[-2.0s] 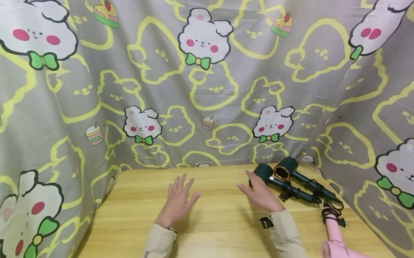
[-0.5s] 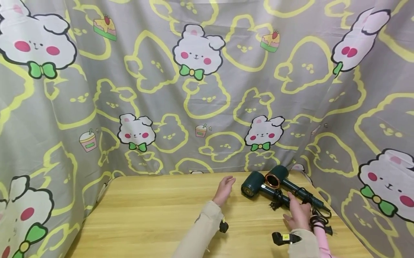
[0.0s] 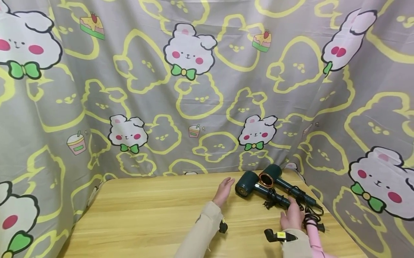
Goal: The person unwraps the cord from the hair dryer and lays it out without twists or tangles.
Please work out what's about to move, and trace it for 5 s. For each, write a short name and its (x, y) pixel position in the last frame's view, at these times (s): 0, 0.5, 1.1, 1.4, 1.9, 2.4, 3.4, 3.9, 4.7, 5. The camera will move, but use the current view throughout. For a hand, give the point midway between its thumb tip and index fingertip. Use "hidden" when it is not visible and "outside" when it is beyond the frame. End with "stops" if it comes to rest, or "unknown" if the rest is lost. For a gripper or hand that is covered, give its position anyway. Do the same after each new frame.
dark green hair dryer with black cord: (261, 189) (258, 188) (244, 185) (232, 183) (209, 183) (199, 186) (187, 188) (185, 190) stops
left hand: (232, 179) (236, 180) (222, 179) (213, 182) (195, 181) (189, 188) (175, 192) (173, 195) stops
right hand: (298, 204) (291, 200) (275, 193) (265, 187) (242, 181) (232, 181) (231, 186) (222, 193) (216, 201) (217, 201)

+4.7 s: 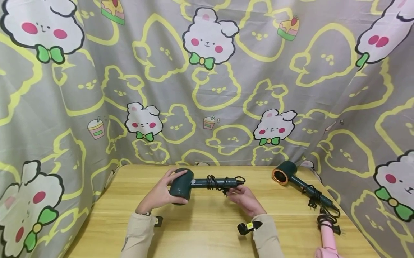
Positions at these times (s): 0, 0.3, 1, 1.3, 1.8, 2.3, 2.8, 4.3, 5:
right hand: (228, 195) (229, 194) (243, 180) (245, 176) (243, 172) (235, 180) (229, 192) (243, 183) (246, 174)

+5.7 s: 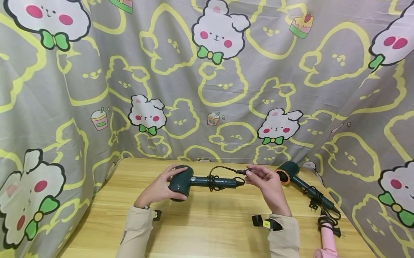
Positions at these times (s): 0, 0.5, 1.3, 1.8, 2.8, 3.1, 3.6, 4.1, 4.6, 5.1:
right hand: (247, 171) (242, 178) (235, 192) (235, 201) (239, 192) (243, 184) (245, 173) (243, 168) (237, 171) (227, 183)

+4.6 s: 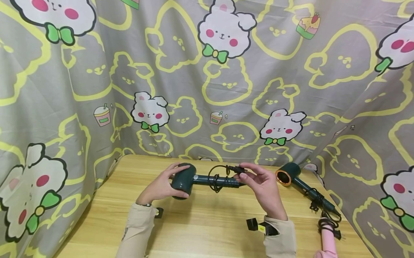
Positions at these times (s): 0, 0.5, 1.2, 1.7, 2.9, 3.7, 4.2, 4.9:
dark green hair dryer with black cord: (201, 180) (199, 178) (196, 175) (195, 174) (195, 175) (199, 179) (200, 181) (197, 178)
right hand: (240, 171) (231, 182) (223, 200) (224, 200) (236, 188) (247, 174) (250, 167) (249, 172)

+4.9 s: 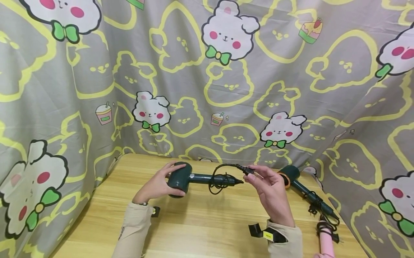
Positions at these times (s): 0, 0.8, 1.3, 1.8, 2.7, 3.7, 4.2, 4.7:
dark green hair dryer with black cord: (198, 178) (194, 174) (192, 171) (193, 171) (205, 186) (202, 181) (196, 173) (194, 171)
left hand: (185, 180) (181, 177) (178, 174) (179, 175) (191, 185) (189, 181) (182, 176) (180, 174)
right hand: (250, 173) (238, 187) (236, 190) (237, 186) (247, 174) (232, 180) (222, 195) (226, 205)

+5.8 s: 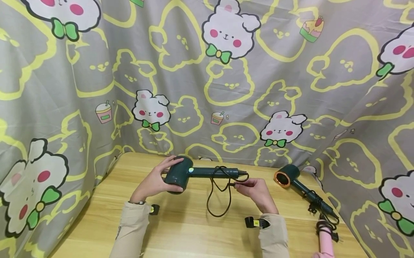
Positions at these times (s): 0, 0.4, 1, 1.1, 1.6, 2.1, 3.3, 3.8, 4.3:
dark green hair dryer with black cord: (198, 172) (201, 178) (205, 187) (205, 187) (201, 180) (196, 172) (201, 177) (202, 184) (204, 188)
left hand: (182, 175) (186, 179) (190, 185) (190, 185) (187, 180) (181, 175) (183, 178) (185, 183) (189, 186)
right hand: (236, 186) (242, 179) (246, 170) (245, 170) (227, 181) (218, 206) (238, 182) (244, 175) (247, 169)

